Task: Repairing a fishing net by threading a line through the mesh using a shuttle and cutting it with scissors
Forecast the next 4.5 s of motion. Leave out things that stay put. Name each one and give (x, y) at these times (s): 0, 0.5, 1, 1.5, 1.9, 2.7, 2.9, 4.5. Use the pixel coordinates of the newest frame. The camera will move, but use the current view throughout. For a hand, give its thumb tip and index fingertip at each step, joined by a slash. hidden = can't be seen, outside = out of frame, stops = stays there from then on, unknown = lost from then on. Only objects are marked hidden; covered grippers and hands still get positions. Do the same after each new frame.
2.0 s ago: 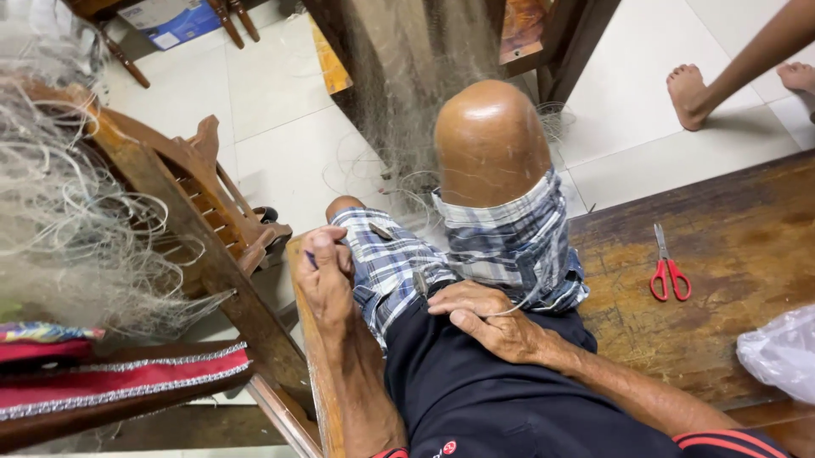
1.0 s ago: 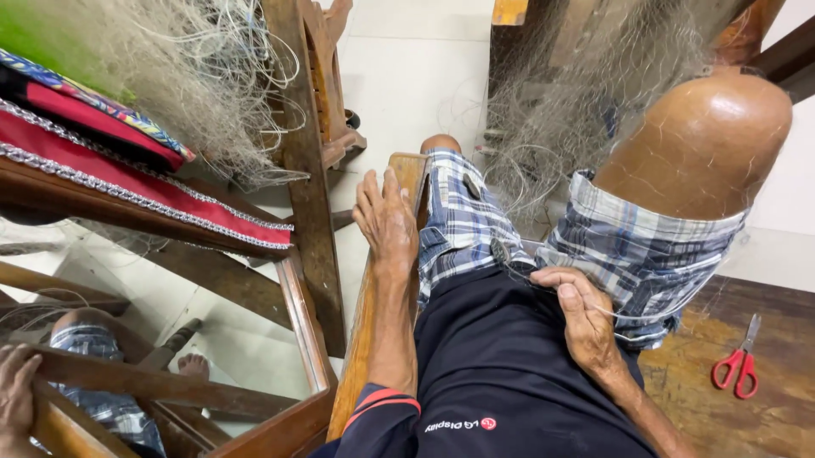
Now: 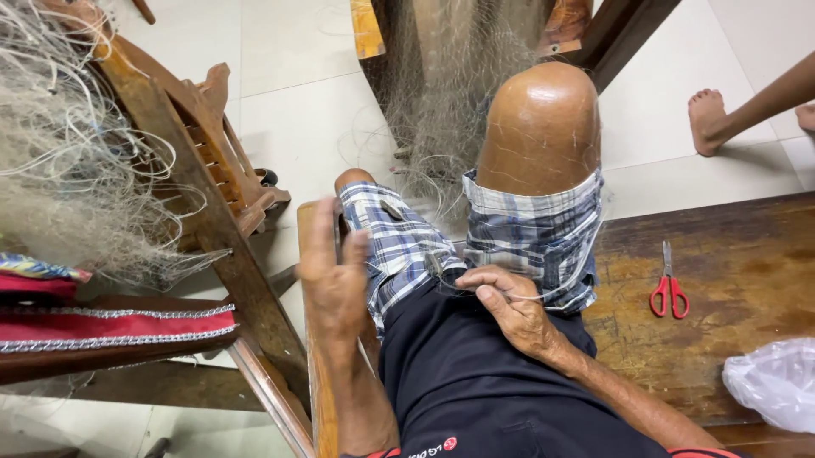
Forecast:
nylon fishing net with edge line: (446, 102) (471, 84) (482, 85) (490, 82) (470, 81) (465, 61) (462, 61) (474, 76)
left hand: (363, 229)/(327, 193) (495, 201)/(495, 200) (420, 174)/(425, 184) (415, 178)/(420, 188) (456, 191)/(457, 184) (545, 150)/(536, 118) (516, 157)/(498, 146) (436, 121)/(434, 112)
right hand: (482, 285)/(465, 282) (470, 287)/(454, 285) (496, 281)/(476, 271) (590, 254)/(543, 241) (507, 264)/(484, 268) (616, 384)/(574, 320) (731, 273)/(682, 234) outside

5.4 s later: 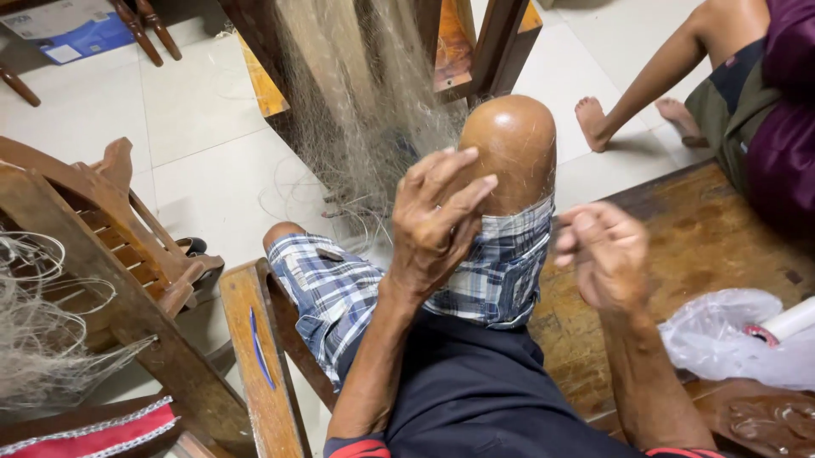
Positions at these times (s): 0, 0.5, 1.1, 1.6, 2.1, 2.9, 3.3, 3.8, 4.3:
nylon fishing net with edge line: (369, 114) (364, 121) (358, 122) (360, 125) (363, 130) (363, 124) (363, 120) (363, 123) (352, 124)
left hand: (475, 197)/(490, 179) (508, 176)/(509, 133) (505, 152)/(503, 104) (511, 152)/(508, 104) (511, 152)/(508, 106) (506, 155)/(503, 110) (504, 160)/(487, 102) (499, 148)/(484, 87) (533, 193)/(493, 96)
right hand: (581, 213)/(570, 217) (544, 188)/(537, 183) (521, 179)/(535, 193) (521, 192)/(534, 199) (547, 208)/(555, 204) (573, 199)/(579, 196) (565, 198)/(564, 192) (560, 207)/(568, 213) (561, 201)/(574, 195)

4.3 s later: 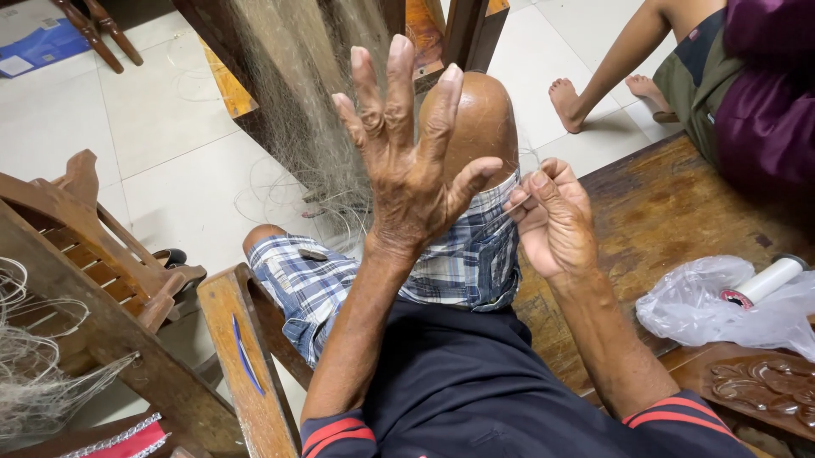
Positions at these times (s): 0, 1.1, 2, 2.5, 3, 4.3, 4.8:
nylon fishing net with edge line: (318, 114) (338, 97) (309, 126) (331, 102) (363, 99) (353, 94) (331, 100)
left hand: (500, 169)/(454, 74) (391, 141)/(364, 102) (381, 137)/(380, 108) (412, 132)/(399, 150) (299, 24)/(312, 51) (295, 228)/(337, 215) (299, 202)/(315, 197)
right hand: (532, 178)/(544, 172) (517, 216)/(520, 214) (562, 247)/(566, 234) (596, 213)/(597, 195) (505, 239)/(523, 224) (550, 162)/(501, 138) (620, 148)/(601, 149)

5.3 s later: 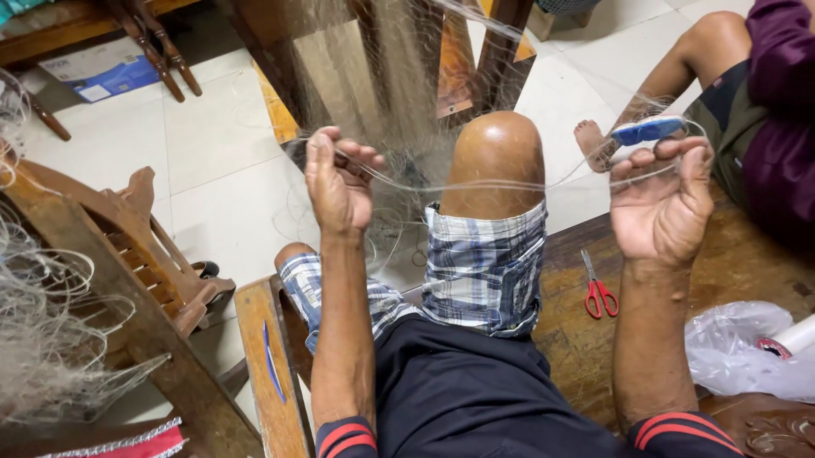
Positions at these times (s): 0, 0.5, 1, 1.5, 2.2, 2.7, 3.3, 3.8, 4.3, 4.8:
nylon fishing net with edge line: (407, 108) (392, 131) (378, 142) (371, 140) (381, 139) (375, 137) (377, 139) (375, 142) (379, 145) (383, 152)
blue and white net float: (647, 131) (567, 207) (515, 222) (535, 210) (535, 225) (527, 222) (551, 234) (548, 224) (550, 240) (543, 262)
left hand: (323, 137)/(337, 135) (340, 233)/(356, 229) (402, 284)/(417, 292) (368, 293)/(350, 264) (452, 231)/(478, 211) (405, 229)/(444, 213) (385, 230)/(411, 216) (382, 224)/(402, 213) (370, 231)/(388, 217) (363, 258)/(387, 244)
right hand: (699, 148)/(692, 144) (522, 231)/(522, 227) (450, 239)/(449, 237) (471, 222)/(473, 219) (487, 242)/(485, 237) (539, 236)/(538, 207) (556, 226)/(564, 218) (574, 180)/(565, 186) (583, 195)/(572, 192) (552, 245)/(559, 215)

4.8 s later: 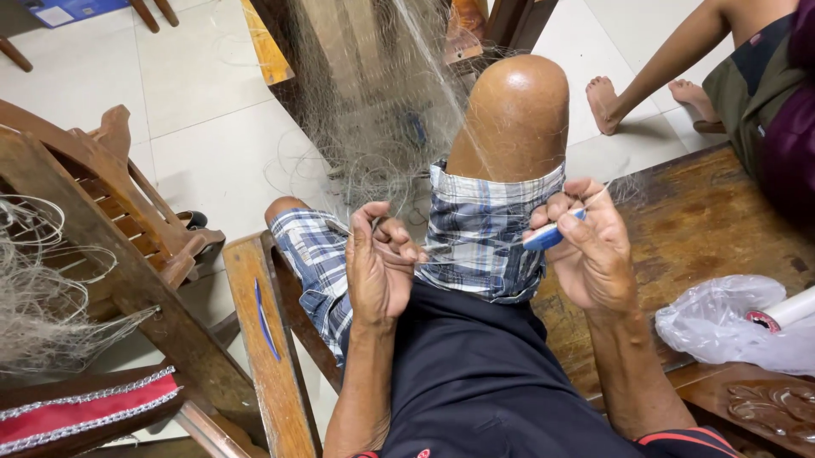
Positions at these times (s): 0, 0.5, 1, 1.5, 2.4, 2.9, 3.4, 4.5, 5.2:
blue and white net float: (550, 233) (559, 224) (562, 223) (557, 232) (568, 228) (568, 224) (560, 242) (554, 235) (542, 253)
left hand: (357, 220)/(383, 206) (325, 233)/(352, 217) (395, 261)/(449, 216) (488, 209)/(500, 223) (468, 237)/(480, 238) (489, 247)/(504, 256) (442, 218)/(458, 220) (417, 239)/(438, 237) (421, 245)/(441, 246)
right hand: (563, 215)/(573, 182) (575, 207)/(593, 171) (592, 189)/(605, 160) (596, 196)/(615, 157) (626, 183)/(595, 171) (628, 181)/(585, 158) (601, 203)/(559, 166) (555, 245)/(571, 170) (529, 257)/(544, 190)

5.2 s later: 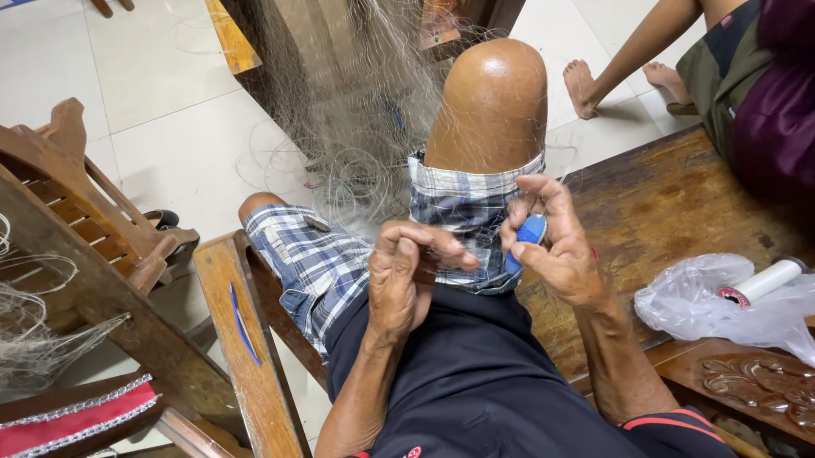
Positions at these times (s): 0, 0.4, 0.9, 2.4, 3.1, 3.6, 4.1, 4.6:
nylon fishing net with edge line: (357, 95) (355, 98) (354, 97) (352, 84) (338, 57) (353, 33) (344, 51) (352, 53)
blue and white net float: (525, 243) (544, 251) (542, 244) (532, 256) (523, 262) (521, 257) stops
left hand: (403, 241)/(423, 241) (399, 232)/(419, 230) (396, 228)/(416, 228) (431, 150)/(412, 117) (438, 21)/outside (387, 80)/(402, 80) (305, 123)/(327, 105) (314, 131)/(309, 109)
right hand: (513, 248)/(525, 179) (539, 221)/(545, 168) (578, 188)/(577, 168) (556, 193)/(547, 194) (556, 194)/(547, 194) (547, 189)/(543, 181) (554, 187)/(541, 181) (575, 195)/(542, 178)

